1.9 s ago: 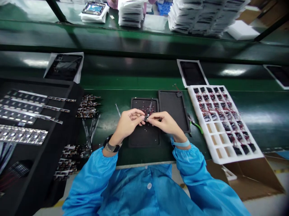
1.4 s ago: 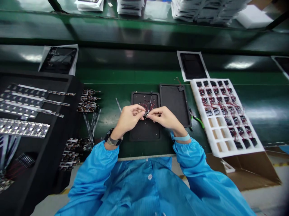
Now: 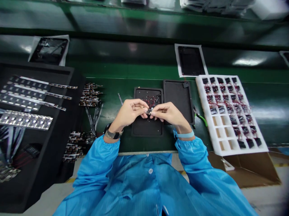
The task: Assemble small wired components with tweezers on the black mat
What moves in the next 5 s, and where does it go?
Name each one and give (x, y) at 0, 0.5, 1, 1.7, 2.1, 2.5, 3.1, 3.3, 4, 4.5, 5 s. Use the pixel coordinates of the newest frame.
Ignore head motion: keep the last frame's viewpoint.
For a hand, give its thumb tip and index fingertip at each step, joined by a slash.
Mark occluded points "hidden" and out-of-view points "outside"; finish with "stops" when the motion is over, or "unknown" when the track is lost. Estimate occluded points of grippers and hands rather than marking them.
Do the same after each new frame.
small circuit board with ribbon cable: (149, 111) (130, 95) (131, 96) (129, 95) (139, 102) (146, 113) (146, 115) stops
tiny component with red and black wires: hidden hidden (150, 105) (151, 107) (150, 109) (147, 113) (147, 114) stops
left hand: (150, 109)/(147, 108) (132, 99)/(127, 94) (133, 99)/(130, 91) (131, 95)/(128, 92) (139, 104)/(139, 100) (146, 114)/(146, 111) (146, 116)/(146, 115) (146, 116)/(146, 115) (147, 115)/(146, 113) (146, 115)/(146, 115) (147, 117)/(147, 115)
right hand: (151, 113)/(151, 114) (149, 115)/(147, 114) (152, 104)/(152, 107) (151, 107)/(152, 108) (151, 109)/(153, 111) (146, 116)/(148, 117) (147, 118)/(147, 119) stops

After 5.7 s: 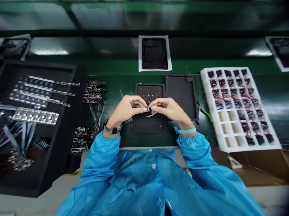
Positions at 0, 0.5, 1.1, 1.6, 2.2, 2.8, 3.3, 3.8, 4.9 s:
small circuit board with ribbon cable: (149, 109) (163, 56) (143, 57) stops
small circuit board with ribbon cable: (129, 120) (129, 120) (129, 120) (129, 120) (127, 118) (142, 96) (147, 99) (148, 101) (147, 107)
small black speaker with wires: hidden hidden hidden (197, 76) (190, 79) (156, 98) (150, 102) (150, 105) (149, 112)
left hand: (148, 110)/(146, 107) (165, 55)/(173, 50) (144, 60)/(145, 59) (128, 102)/(128, 99) (128, 120)/(129, 119) (141, 97)/(138, 95) (147, 99)/(143, 97) (148, 101)/(145, 99) (147, 108)/(145, 105)
right hand: (152, 107)/(150, 107) (188, 84)/(185, 85) (191, 85)/(187, 86) (188, 80)/(192, 78) (194, 75)/(191, 79) (156, 95)/(155, 97) (150, 101)/(151, 103) (150, 102)/(151, 105) (148, 109)/(150, 110)

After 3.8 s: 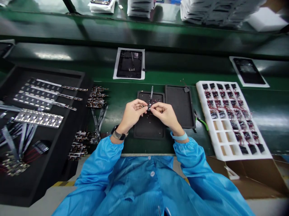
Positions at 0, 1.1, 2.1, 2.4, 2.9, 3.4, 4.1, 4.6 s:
small circuit board with ribbon cable: (149, 108) (148, 114) (148, 115) (138, 102) (134, 101) (131, 99) (132, 101) (142, 112)
tiny component with red and black wires: hidden hidden hidden hidden (149, 119) (150, 111) (150, 111) (149, 117)
small black speaker with wires: (150, 112) (149, 118) (150, 120) (146, 118) (139, 113) (132, 108) hidden hidden
left hand: (149, 108)/(147, 106) (148, 115)/(146, 112) (148, 115)/(146, 112) (139, 103)/(136, 101) (135, 102)/(133, 97) (132, 100)/(130, 97) (131, 100)/(129, 97) (143, 113)/(144, 109)
right hand: (151, 109)/(151, 111) (148, 116)/(150, 117) (148, 116)/(149, 116) (154, 115)/(153, 113) (150, 120)/(151, 122) (152, 109)/(152, 110) (152, 110)/(151, 111) (150, 118)/(150, 119)

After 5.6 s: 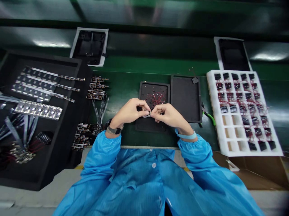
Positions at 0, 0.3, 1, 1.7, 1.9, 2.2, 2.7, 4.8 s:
small circuit board with ribbon cable: (149, 113) (149, 114) (148, 117) (174, 95) (224, 50) (284, 34) (249, 55) (174, 61)
left hand: (149, 113)/(150, 113) (149, 113)/(150, 113) (149, 116)/(149, 115) (158, 94)/(156, 93) (203, 57)/(205, 55) (253, 37)/(257, 36) (227, 59)/(227, 58) unknown
right hand: (150, 116)/(152, 117) (150, 116)/(151, 116) (149, 117)/(151, 117) (200, 86)/(196, 88) (207, 87)/(202, 88) (206, 88)/(200, 89) (206, 88)/(201, 88) (135, 122)/(135, 114)

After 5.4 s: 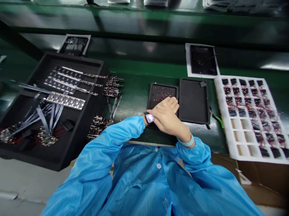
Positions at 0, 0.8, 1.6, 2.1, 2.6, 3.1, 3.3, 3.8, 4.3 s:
left hand: (181, 111)/(178, 109) (186, 113)/(183, 109) (182, 108)/(178, 111) (181, 111)/(185, 101) (175, 109)/(181, 109) (174, 111)/(178, 106) (175, 109)/(179, 107) (175, 106)/(178, 101) (176, 111)/(178, 111)

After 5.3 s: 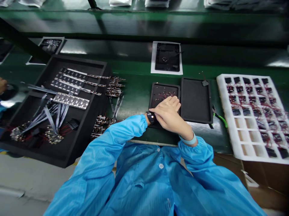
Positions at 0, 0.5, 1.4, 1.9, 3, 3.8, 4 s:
left hand: (181, 110)/(185, 98) (171, 95)/(168, 93) (176, 103)/(171, 95) (178, 110)/(181, 99) unknown

